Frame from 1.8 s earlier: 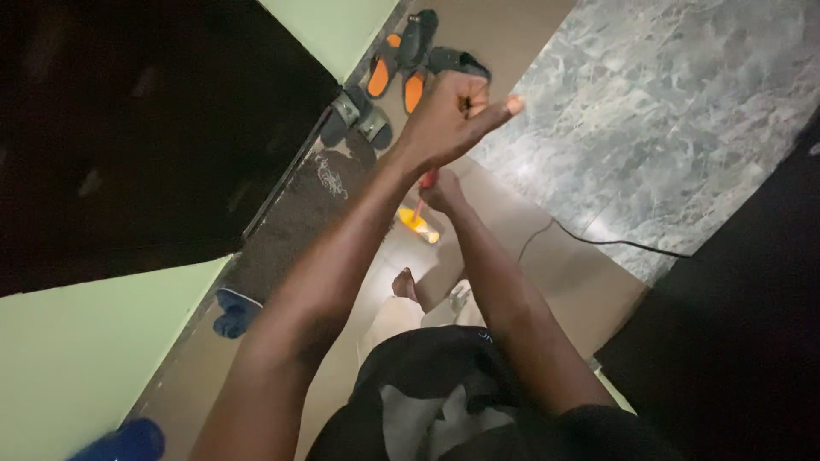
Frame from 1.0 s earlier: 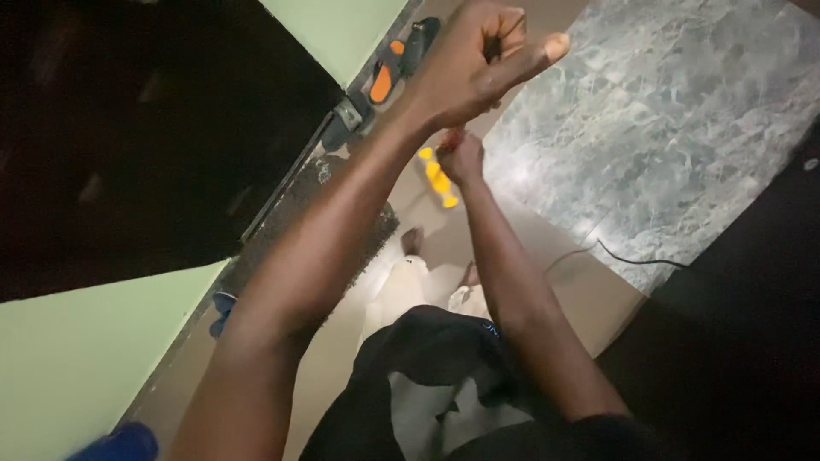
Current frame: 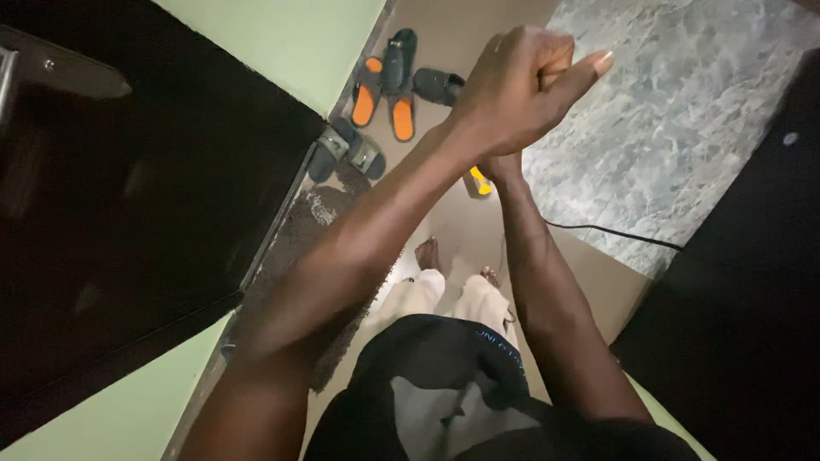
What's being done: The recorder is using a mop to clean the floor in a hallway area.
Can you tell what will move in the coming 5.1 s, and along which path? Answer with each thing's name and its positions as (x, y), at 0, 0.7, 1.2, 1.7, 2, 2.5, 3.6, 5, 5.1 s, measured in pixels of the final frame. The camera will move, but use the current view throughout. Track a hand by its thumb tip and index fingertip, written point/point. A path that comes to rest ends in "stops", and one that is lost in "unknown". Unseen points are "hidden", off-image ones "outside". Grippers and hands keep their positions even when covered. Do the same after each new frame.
mop with red handle and yellow head: (479, 178) (461, 229) (586, 141) (475, 144) (486, 99) (568, 42) (535, 48) (714, 100) (728, 104)
left hand: (606, 62)/(527, 88) (596, 88)/(543, 119) outside/(676, 28) outside outside outside outside outside/(787, 38) outside/(813, 49)
right hand: (459, 139)/(471, 112) (444, 165)/(449, 140) (539, 95)/(562, 54) (451, 104)/(459, 74) (472, 88)/(473, 76) (515, 49)/(525, 27) (510, 25)/outside (637, 51)/(647, 39) (645, 77)/(651, 67)

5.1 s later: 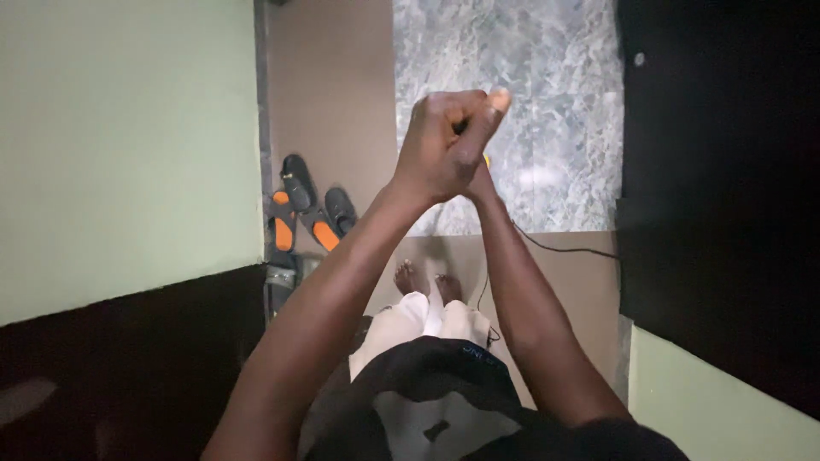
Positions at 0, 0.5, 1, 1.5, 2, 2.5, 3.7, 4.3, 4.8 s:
mop with red handle and yellow head: (487, 163) (505, 211) (465, 140) (545, 210) (562, 128) (625, 208) (590, 129) (551, 127) (514, 154)
left hand: (502, 105)/(471, 148) (547, 137)/(512, 172) (510, 29)/(475, 83) (568, 111)/(542, 147) outside/(606, 49) (683, 119)/(650, 139) outside/(628, 32) (607, 46)/(570, 79) (591, 32)/(555, 65)
right hand: (440, 148)/(444, 132) (485, 210)/(487, 210) (443, 151)/(442, 142) (530, 219)/(543, 216) (521, 140)/(533, 128) (587, 216)/(589, 216) (533, 151)/(537, 146) (507, 138)/(507, 138) (462, 167)/(465, 171)

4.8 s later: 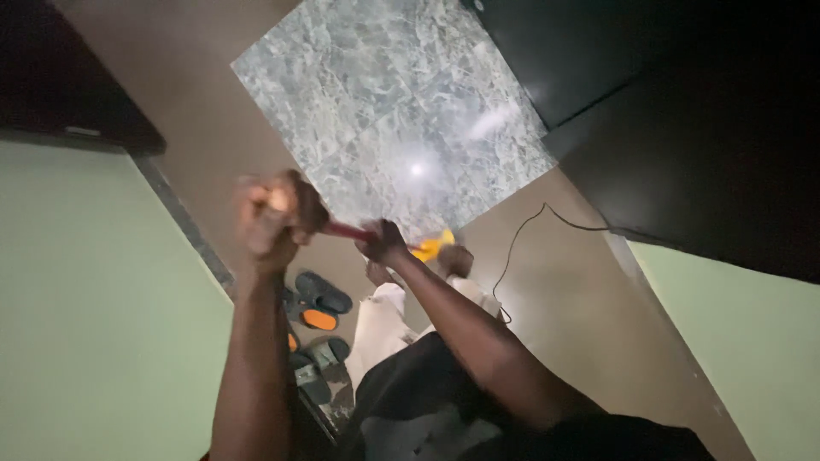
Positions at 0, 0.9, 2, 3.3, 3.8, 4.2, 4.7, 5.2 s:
mop with red handle and yellow head: (364, 236) (292, 217) (239, 193) (372, 77) (338, 66) (415, 62) (355, 36) (276, 8)
left hand: (272, 206)/(284, 223) (118, 181)/(145, 204) (97, 127)/(116, 175) outside/(314, 1) outside outside outside outside
right hand: (356, 237)/(361, 237) (280, 216)/(287, 221) (278, 199)/(273, 192) (382, 107)/(382, 98) (351, 108)/(346, 94) (431, 92)/(428, 89) (378, 68)/(380, 68) (319, 58)/(317, 53)

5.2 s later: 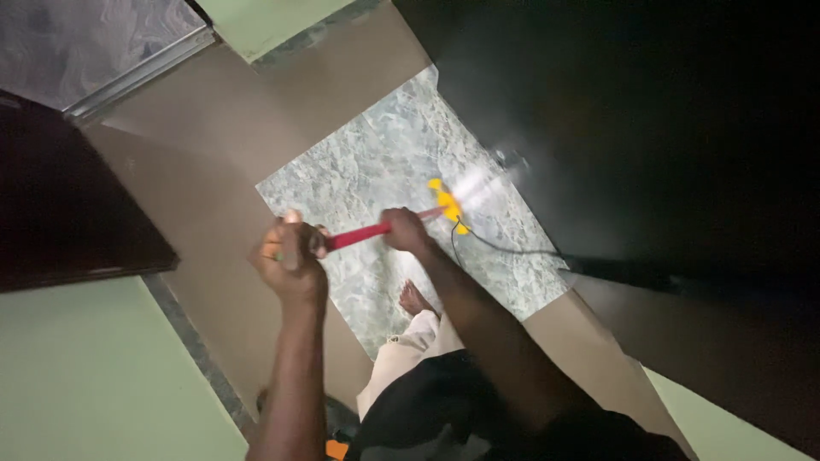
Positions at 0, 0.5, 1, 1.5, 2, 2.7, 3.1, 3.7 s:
mop with red handle and yellow head: (379, 229) (428, 197) (408, 157) (363, 145) (382, 182) (341, 227) (336, 275) (288, 257)
left hand: (291, 214)/(306, 243) (379, 184)/(383, 211) (343, 132)/(355, 157) (307, 130)/(324, 154) (280, 158)/(301, 174) (219, 177)/(254, 204) (258, 207)/(282, 242) (192, 243)/(219, 280)
right hand: (387, 232)/(385, 227) (436, 205)/(438, 201) (416, 173)/(415, 174) (366, 163)/(369, 162) (386, 205)/(386, 202) (346, 265)/(348, 261) (348, 305)/(352, 296) (308, 266)/(313, 263)

